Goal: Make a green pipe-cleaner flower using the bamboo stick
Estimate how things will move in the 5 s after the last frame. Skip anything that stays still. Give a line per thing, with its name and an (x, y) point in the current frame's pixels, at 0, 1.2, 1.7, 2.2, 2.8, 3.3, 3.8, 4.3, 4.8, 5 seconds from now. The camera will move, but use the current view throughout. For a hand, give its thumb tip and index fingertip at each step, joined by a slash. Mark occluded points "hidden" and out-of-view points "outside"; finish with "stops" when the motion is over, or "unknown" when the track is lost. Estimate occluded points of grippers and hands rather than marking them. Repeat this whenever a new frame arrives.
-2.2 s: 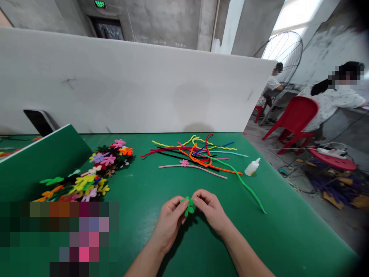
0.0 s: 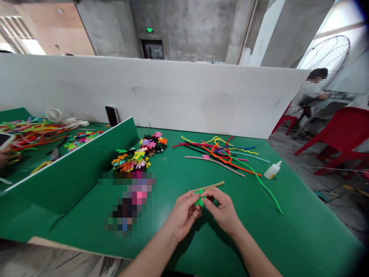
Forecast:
green pipe-cleaner flower: (200, 199) (186, 206) (203, 187) (206, 188) (205, 187) (206, 185) (209, 190) stops
left hand: (202, 195)/(199, 198) (187, 206)/(180, 220) (205, 185)/(202, 191) (207, 186)/(204, 190) (207, 184)/(204, 189) (208, 184)/(206, 189) (211, 189)/(208, 196) (211, 189)/(205, 194) stops
right hand: (204, 200)/(201, 199) (192, 209)/(189, 205) (208, 189)/(205, 187) (209, 190)/(208, 188) (209, 190)/(207, 188) (213, 186)/(210, 181) (211, 184)/(212, 191) (211, 188)/(208, 185) stops

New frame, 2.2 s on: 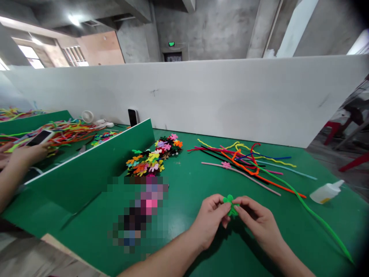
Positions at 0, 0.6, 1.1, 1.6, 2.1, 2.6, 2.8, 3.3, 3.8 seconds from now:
green pipe-cleaner flower: (231, 205) (230, 204) (232, 202) (235, 210) (237, 210) (236, 210) (235, 208) (233, 209) (236, 205)
left hand: (233, 203)/(229, 209) (232, 201)/(229, 207) (234, 201)/(232, 207) (239, 208)/(234, 218) (239, 208)/(231, 214) (236, 206)/(236, 211) (237, 205)/(232, 211) (235, 206)/(232, 213) (237, 205)/(238, 217)
right hand: (236, 209)/(233, 206) (235, 209)/(232, 205) (241, 204)/(237, 197) (239, 202)/(240, 211) (240, 207)/(234, 202) (240, 209)/(236, 204) (240, 205)/(235, 201) (238, 206)/(236, 207) (238, 204)/(237, 207)

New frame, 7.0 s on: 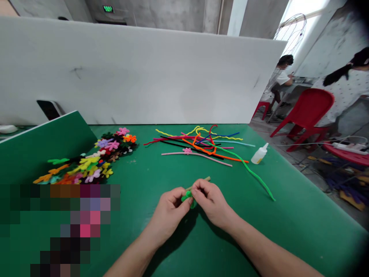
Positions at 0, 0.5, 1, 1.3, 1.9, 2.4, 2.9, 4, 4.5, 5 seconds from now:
green pipe-cleaner flower: (189, 199) (189, 195) (188, 191) (189, 195) (192, 204) (193, 204) (187, 195) (185, 191) stops
left hand: (194, 198)/(190, 207) (194, 194)/(191, 204) (189, 190)/(190, 198) (190, 192)/(190, 197) (194, 199)/(194, 203) (195, 198)/(191, 204) (189, 191)/(187, 196) stops
right hand: (193, 191)/(196, 198) (194, 186)/(195, 193) (193, 187)/(195, 192) (193, 188)/(193, 192) (192, 196)/(191, 197) (192, 194)/(191, 197) (192, 195)/(190, 192) (195, 185)/(191, 186) (191, 195)/(189, 194) (191, 195)/(189, 193)

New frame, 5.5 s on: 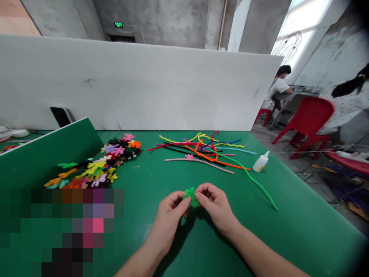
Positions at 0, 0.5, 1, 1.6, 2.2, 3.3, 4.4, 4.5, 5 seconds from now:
green pipe-cleaner flower: (191, 197) (192, 202) (190, 205) (192, 210) (194, 211) (193, 198) (191, 194) (191, 197) (192, 210)
left hand: (193, 198)/(192, 201) (194, 199)/(193, 204) (193, 200)/(192, 204) (197, 205)/(197, 210) (198, 208)/(197, 211) (191, 199)/(189, 210) (191, 196)/(193, 206) (191, 197)/(189, 210) (193, 204)/(194, 210)
right hand: (195, 194)/(197, 196) (195, 196)/(197, 201) (195, 204)/(191, 201) (197, 208)/(193, 206) (196, 206)/(196, 208) (198, 197)/(200, 194) (193, 198)/(190, 201) (199, 190)/(195, 190) (197, 208)/(191, 202)

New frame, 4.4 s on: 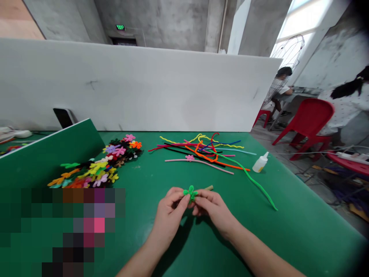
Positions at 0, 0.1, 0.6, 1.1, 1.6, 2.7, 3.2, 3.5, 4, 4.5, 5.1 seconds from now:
green pipe-cleaner flower: (191, 194) (191, 197) (192, 209) (194, 210) (198, 210) (194, 208) (192, 197) (192, 200) (195, 202) (194, 204) (196, 205)
left hand: (191, 196)/(192, 205) (190, 196)/(189, 209) (193, 204)/(194, 209) (197, 206)/(196, 216) (197, 210)/(197, 221) (198, 210)/(198, 217) (193, 198)/(194, 206) (192, 198)/(194, 204) (193, 199)/(196, 204) (198, 202)/(194, 214) (197, 203)/(196, 213)
right hand: (193, 198)/(190, 201) (198, 190)/(195, 190) (197, 207)/(191, 202) (198, 208)/(198, 214) (197, 206)/(203, 212) (199, 203)/(202, 212) (196, 194)/(196, 196) (196, 199)/(198, 205) (197, 196)/(200, 203) (195, 199)/(196, 203) (197, 196)/(202, 205)

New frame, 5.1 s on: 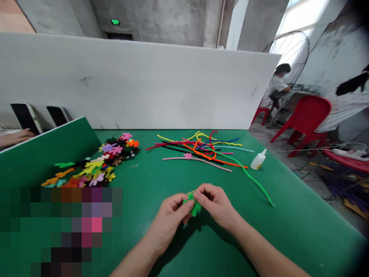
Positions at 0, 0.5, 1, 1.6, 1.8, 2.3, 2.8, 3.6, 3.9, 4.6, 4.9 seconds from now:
green pipe-cleaner flower: (193, 203) (195, 205) (191, 199) (191, 200) (191, 200) (189, 196) (189, 200) (192, 198) stops
left hand: (195, 201)/(194, 211) (196, 203)/(197, 211) (189, 194)/(190, 201) (190, 196)/(191, 206) (192, 199)/(191, 209) (190, 196)/(189, 205) (189, 195)/(187, 207) (192, 198)/(191, 209) (197, 204)/(195, 213) (192, 201)/(195, 210) (192, 199)/(195, 208)
right hand: (195, 194)/(199, 203) (195, 191)/(200, 203) (193, 196)/(195, 197) (193, 196)/(195, 199) (192, 197)/(194, 200) (193, 194)/(192, 194) (190, 203)/(193, 205) (194, 194)/(202, 208) (192, 196)/(200, 209) (194, 194)/(201, 208) (194, 192)/(200, 205)

